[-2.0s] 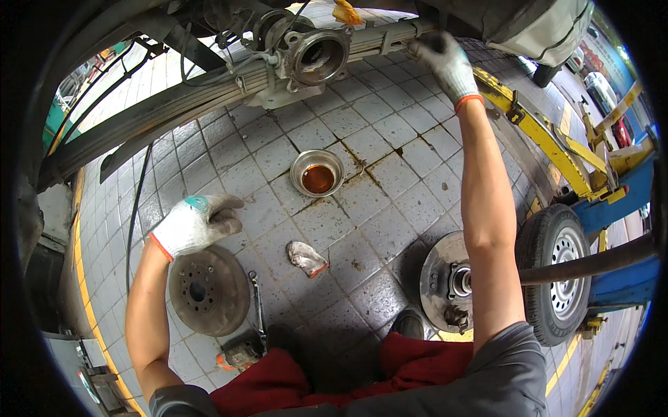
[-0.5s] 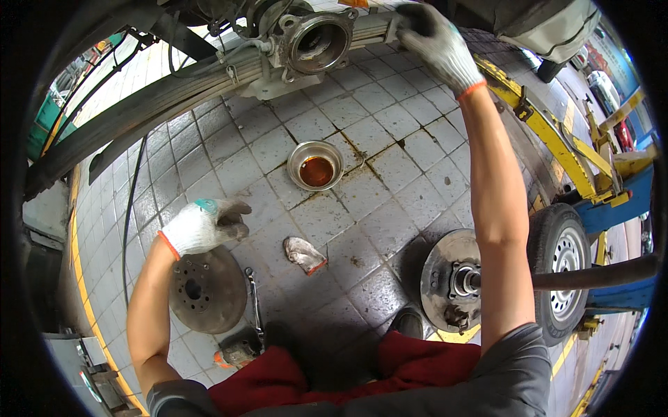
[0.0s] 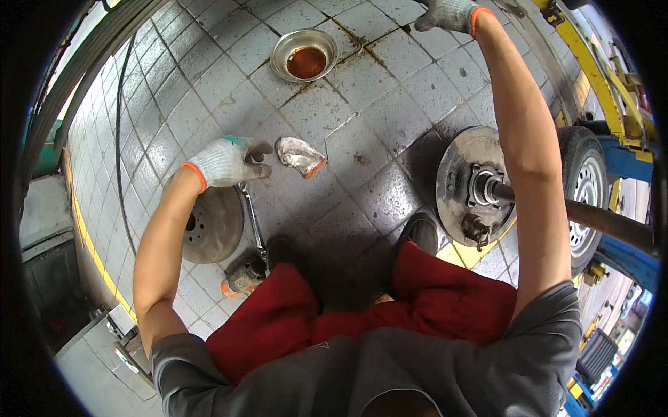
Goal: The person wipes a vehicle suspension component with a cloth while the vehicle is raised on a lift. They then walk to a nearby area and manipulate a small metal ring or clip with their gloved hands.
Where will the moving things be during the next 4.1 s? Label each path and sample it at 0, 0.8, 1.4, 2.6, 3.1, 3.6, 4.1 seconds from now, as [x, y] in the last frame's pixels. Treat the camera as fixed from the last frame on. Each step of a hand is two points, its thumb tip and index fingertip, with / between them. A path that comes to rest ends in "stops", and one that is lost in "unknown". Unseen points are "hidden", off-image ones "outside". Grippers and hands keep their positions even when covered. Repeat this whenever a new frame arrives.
dirty white spare glove with orange cuff (rag): [300, 155] [317, 185] [368, 375] [560, 339] hidden hidden hidden
left hand: [265, 173]/[264, 151] [309, 200]/[301, 172] [364, 383]/[370, 363] [542, 399]/[535, 381] [633, 299]/[629, 290] [615, 301]/[611, 292] [639, 254]/[636, 247]
right hand: [421, 25]/outside [348, 128]/[332, 153] [371, 368]/[369, 355] outside outside [588, 362]/[584, 361] [590, 345]/[585, 347]

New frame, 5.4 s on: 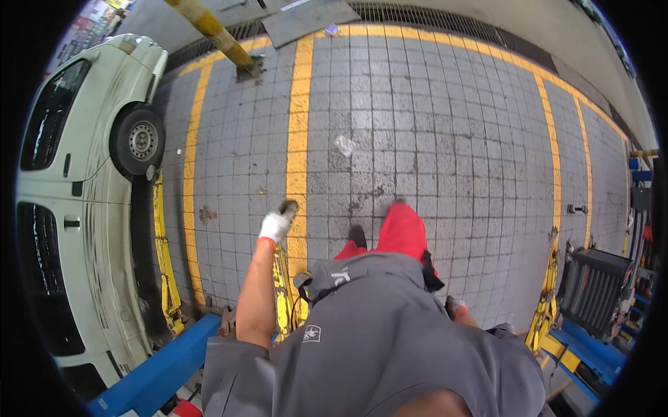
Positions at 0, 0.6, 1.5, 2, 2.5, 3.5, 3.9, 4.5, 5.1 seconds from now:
thin dark metal ring: hidden hidden hidden hidden hidden [293, 25] [296, 19] outside outside
left hand: [296, 206]/[291, 207] [324, 170]/[321, 179] [329, 15]/[326, 25] [296, 17]/[293, 25] outside/[267, 3] [297, 23]/[294, 27] [299, 17]/[297, 21] outside outside
right hand: [441, 299]/[439, 305] [455, 57]/[453, 70] [437, 29]/[442, 34] outside outside [306, 2]/[306, 5] [307, 3]/[307, 7] outside outside

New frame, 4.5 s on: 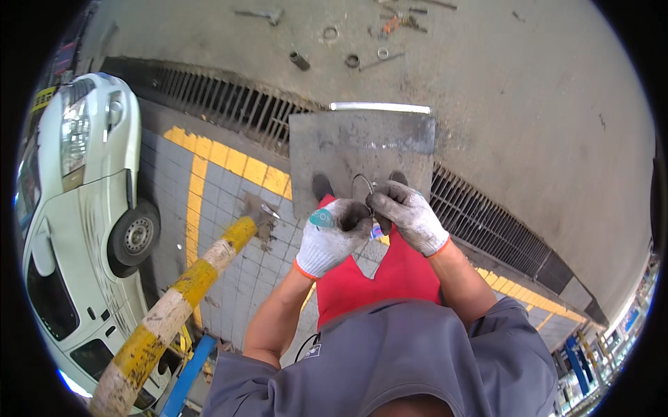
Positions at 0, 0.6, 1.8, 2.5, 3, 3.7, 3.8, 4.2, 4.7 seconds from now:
thin dark metal ring: [363, 191] [474, 230] [574, 297] [511, 290] [497, 297] [534, 302] [538, 303] [532, 345] [536, 341]
left hand: [363, 222]/[362, 216] [457, 286]/[461, 261] [525, 324]/[541, 302] [490, 307]/[495, 283] [467, 313]/[471, 295] [464, 342]/[500, 310] [496, 370]/[537, 342] [498, 383]/[552, 377] [491, 372]/[559, 378]
right hand: [374, 195]/[370, 201] [493, 258]/[469, 245] [587, 313]/[555, 297] [518, 305]/[525, 286] [526, 300]/[519, 281] [551, 313]/[562, 303] [543, 318]/[554, 311] [524, 329]/[535, 332] [516, 335]/[536, 319]

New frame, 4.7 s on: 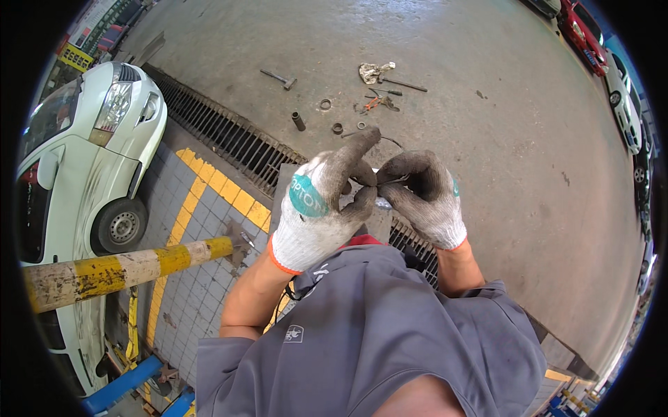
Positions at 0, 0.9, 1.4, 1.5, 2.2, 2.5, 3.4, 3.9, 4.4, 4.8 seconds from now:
thin dark metal ring: [379, 158] [387, 157] [384, 154] [385, 156] [378, 157] [382, 158] [382, 154] [345, 152] [351, 149] [353, 151]
left hand: [364, 192]/[373, 133] [363, 191]/[356, 124] [347, 188]/[349, 139] [358, 190]/[366, 147] [356, 192]/[368, 152] [352, 188]/[364, 152] [351, 187]/[370, 148] [347, 182]/[331, 127] [347, 190]/[335, 126] [351, 190]/[337, 125]
right hand: [385, 189]/[389, 168] [384, 193]/[395, 169] [392, 187]/[402, 166] [390, 190]/[399, 169] [374, 193]/[382, 171] [389, 180]/[395, 161] [393, 178]/[400, 157] [382, 178]/[382, 166] [357, 187]/[360, 174] [362, 184]/[365, 171]

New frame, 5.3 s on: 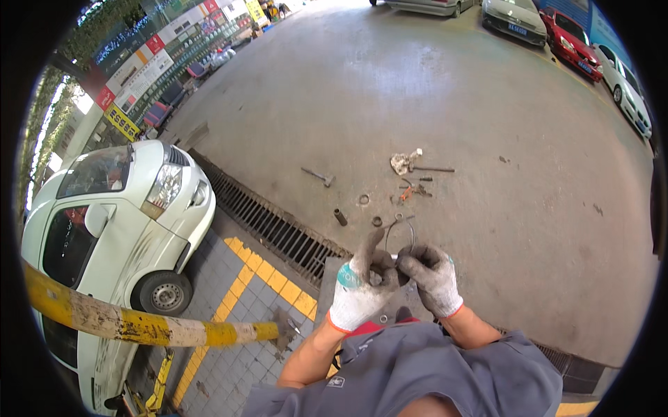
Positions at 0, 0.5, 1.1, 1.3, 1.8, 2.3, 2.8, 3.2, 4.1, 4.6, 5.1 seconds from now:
thin dark metal ring: [399, 238] [419, 228] [422, 241] [424, 239] [421, 244] [423, 238] [421, 230] [417, 236] [423, 240] [420, 236] [398, 240]
left hand: [387, 272]/[378, 230] [374, 266]/[364, 230] [400, 262]/[399, 229] [398, 262]/[398, 228] [393, 265]/[388, 226] [374, 256]/[366, 225] [398, 265]/[397, 235] [397, 271]/[402, 228] [405, 271]/[409, 232] [405, 267]/[405, 242] [402, 270]/[399, 255]
right hand: [403, 261]/[399, 256] [437, 237]/[431, 236] [429, 249]/[420, 246] [429, 248]/[419, 246] [420, 252]/[414, 251] [442, 239]/[431, 239] [431, 250]/[426, 245] [417, 263]/[416, 252] [435, 243]/[426, 240] [443, 230]/[430, 232] [421, 262]/[429, 244]

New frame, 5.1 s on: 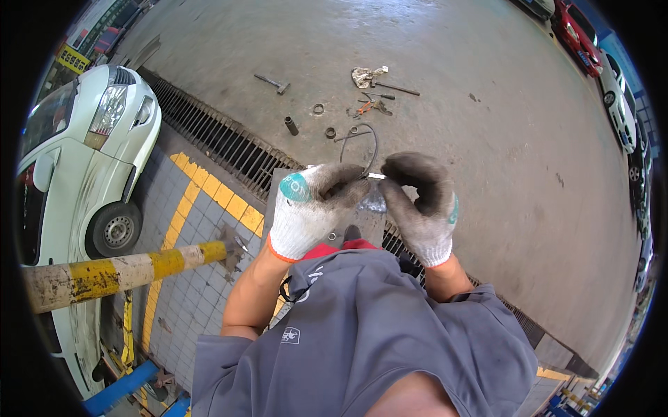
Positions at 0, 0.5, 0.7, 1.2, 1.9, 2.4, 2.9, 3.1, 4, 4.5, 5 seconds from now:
thin dark metal ring: [358, 151] [337, 163] [345, 169] [350, 173] [363, 179] [352, 182] [358, 197] [357, 199] [345, 205] [351, 208] [351, 202]
left hand: [361, 189]/[358, 170] [363, 201]/[367, 180] [365, 203]/[368, 185] [367, 211]/[368, 193] [332, 199]/[341, 181] [334, 199]/[338, 173] [348, 203]/[353, 189] [347, 206]/[350, 192] [351, 215]/[354, 199] [350, 217]/[352, 202] [343, 213]/[348, 198]
right hand: [386, 181]/[399, 161] [377, 194]/[377, 179] [380, 193]/[381, 178] [381, 194]/[385, 182] [413, 173]/[421, 137] [379, 188]/[374, 171] [373, 199]/[365, 178] [373, 201]/[364, 185] [369, 207]/[369, 191] [373, 211]/[369, 196] [380, 188]/[373, 180]

